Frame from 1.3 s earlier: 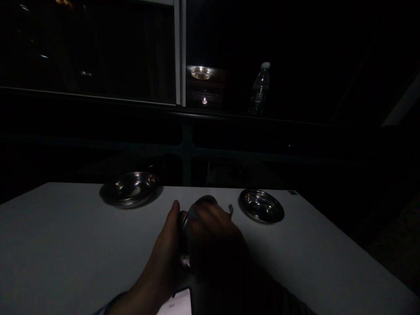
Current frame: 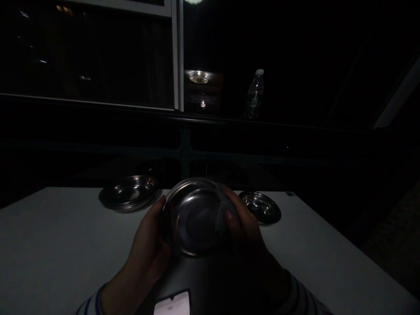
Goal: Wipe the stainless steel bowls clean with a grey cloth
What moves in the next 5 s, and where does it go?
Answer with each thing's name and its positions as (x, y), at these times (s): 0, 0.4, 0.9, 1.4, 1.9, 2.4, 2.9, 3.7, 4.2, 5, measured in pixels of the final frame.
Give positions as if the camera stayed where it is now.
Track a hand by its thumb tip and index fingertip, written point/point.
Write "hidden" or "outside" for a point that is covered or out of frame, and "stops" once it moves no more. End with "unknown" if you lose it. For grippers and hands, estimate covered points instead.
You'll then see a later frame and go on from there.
stainless steel bowl: (196, 217) (201, 242) (186, 206) (189, 209) (189, 214) (199, 222) (201, 235) (187, 224) (189, 218) (192, 222)
grey cloth: (221, 211) (209, 224) (205, 225) (212, 222) (199, 227) (198, 222) (200, 223) (205, 218) (193, 231) (197, 230)
left hand: (173, 200)/(181, 199) (193, 209)/(198, 219) (163, 199)/(170, 189) (166, 199)/(175, 184) (169, 202)/(183, 194) (187, 207)/(204, 204) unknown
right hand: (227, 212)/(222, 189) (210, 227)/(202, 205) (210, 228)/(215, 200) (210, 230)/(215, 201) (197, 240)/(192, 218) (191, 238)/(188, 214) (206, 220)/(204, 200) (198, 233)/(197, 207) (194, 242)/(191, 213) (197, 241)/(193, 216)

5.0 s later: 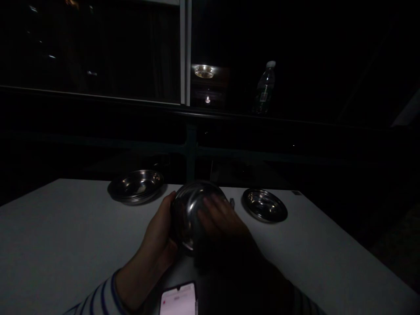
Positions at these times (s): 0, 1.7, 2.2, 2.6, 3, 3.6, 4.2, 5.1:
stainless steel bowl: (199, 216) hidden (200, 213) (202, 218) (204, 223) (207, 221) (208, 232) (207, 235)
grey cloth: (205, 224) (221, 217) (223, 215) (206, 227) (217, 215) (203, 224) (222, 214) (221, 216)
right hand: (204, 236)/(200, 211) (227, 230)/(220, 204) (226, 226)/(220, 201) (206, 239)/(197, 219) (206, 235)/(201, 210) (196, 249)/(187, 226) (221, 221)/(215, 198) (222, 216)/(215, 199)

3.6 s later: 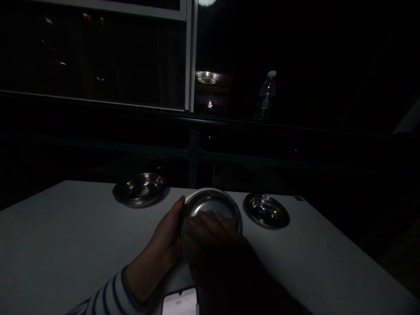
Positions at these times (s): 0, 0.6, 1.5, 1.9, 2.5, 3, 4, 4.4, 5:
stainless steel bowl: (211, 225) (212, 236) (211, 239) (211, 233) (213, 236) (209, 230) (210, 226) (212, 231) (204, 222)
grey cloth: (207, 227) (225, 218) (224, 220) (213, 223) (209, 220) (231, 217) (209, 222) (230, 218) (226, 215)
left hand: (190, 200)/(198, 206) (197, 203)/(203, 224) (191, 201)/(198, 227) (192, 202)/(197, 221) (194, 204)/(202, 223) (191, 204)/(196, 209) (197, 207)/(210, 212) (197, 205)/(205, 216) (185, 200)/(193, 200)
right hand: (200, 252)/(191, 229) (224, 225)/(219, 203) (225, 221)/(219, 203) (193, 249)/(184, 230) (198, 243)/(193, 221) (234, 212)/(227, 190) (201, 249)/(193, 228) (232, 216)/(225, 194) (226, 224)/(223, 198)

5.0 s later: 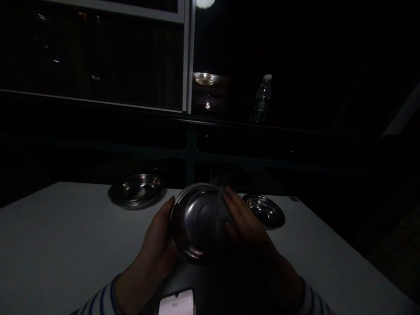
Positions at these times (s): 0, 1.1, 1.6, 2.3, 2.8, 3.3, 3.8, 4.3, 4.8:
stainless steel bowl: (200, 223) (201, 221) (205, 228) (203, 224) (200, 220) (198, 212) (203, 228) (201, 231) (201, 231)
grey cloth: (222, 216) (216, 221) (218, 221) (239, 213) (211, 226) (210, 230) (205, 224) (216, 226) (214, 223)
left hand: (182, 202)/(189, 202) (184, 201)/(189, 201) (188, 203)/(194, 208) (185, 201)/(191, 203) (181, 203)/(189, 204) (177, 201)/(187, 195) (183, 207)/(190, 210) stops
right hand: (222, 225)/(219, 199) (218, 234)/(210, 211) (216, 229)/(211, 204) (244, 206)/(236, 198) (202, 248)/(196, 225) (206, 245)/(216, 215) (199, 248)/(196, 221) (210, 236)/(206, 212) (209, 233)/(207, 209)

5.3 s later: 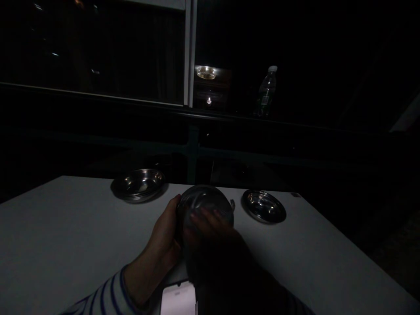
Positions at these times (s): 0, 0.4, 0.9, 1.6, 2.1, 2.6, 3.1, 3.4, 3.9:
stainless steel bowl: (205, 220) (202, 218) (210, 236) (207, 227) (205, 222) (207, 220) (205, 221) (208, 219) (207, 213)
grey cloth: (205, 222) (203, 223) (212, 219) (207, 225) (229, 214) (205, 228) (228, 214) (249, 199) (258, 200)
left hand: (185, 199)/(191, 203) (183, 197)/(191, 202) (195, 201)/(205, 220) (191, 203)/(201, 213) (188, 200)/(196, 201) (187, 202)/(198, 205) (187, 198)/(193, 202) (186, 197)/(192, 199) (184, 190)/(189, 190)
right hand: (201, 241)/(194, 221) (202, 243)/(195, 221) (211, 228)/(205, 209) (189, 253)/(183, 243) (230, 207)/(225, 188) (197, 252)/(186, 236) (232, 210)/(225, 191) (256, 191)/(251, 180) (268, 186)/(261, 177)

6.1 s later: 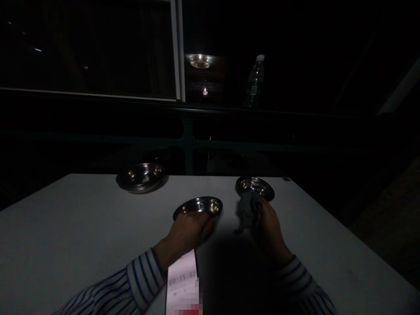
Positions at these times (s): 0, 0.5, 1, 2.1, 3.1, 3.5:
grey cloth: (248, 212) (248, 212) (237, 215) (220, 186) (210, 197) (211, 203)
left hand: (212, 221)/(208, 223) (222, 229)/(214, 227) (232, 205)/(229, 205) (212, 204)/(219, 179) (217, 203)/(218, 182) (202, 196)/(211, 179)
right hand: (259, 199)/(249, 198) (257, 199)/(249, 199) (245, 202)/(239, 197) (225, 173)/(224, 167) (215, 191)/(214, 170) (223, 186)/(217, 172)

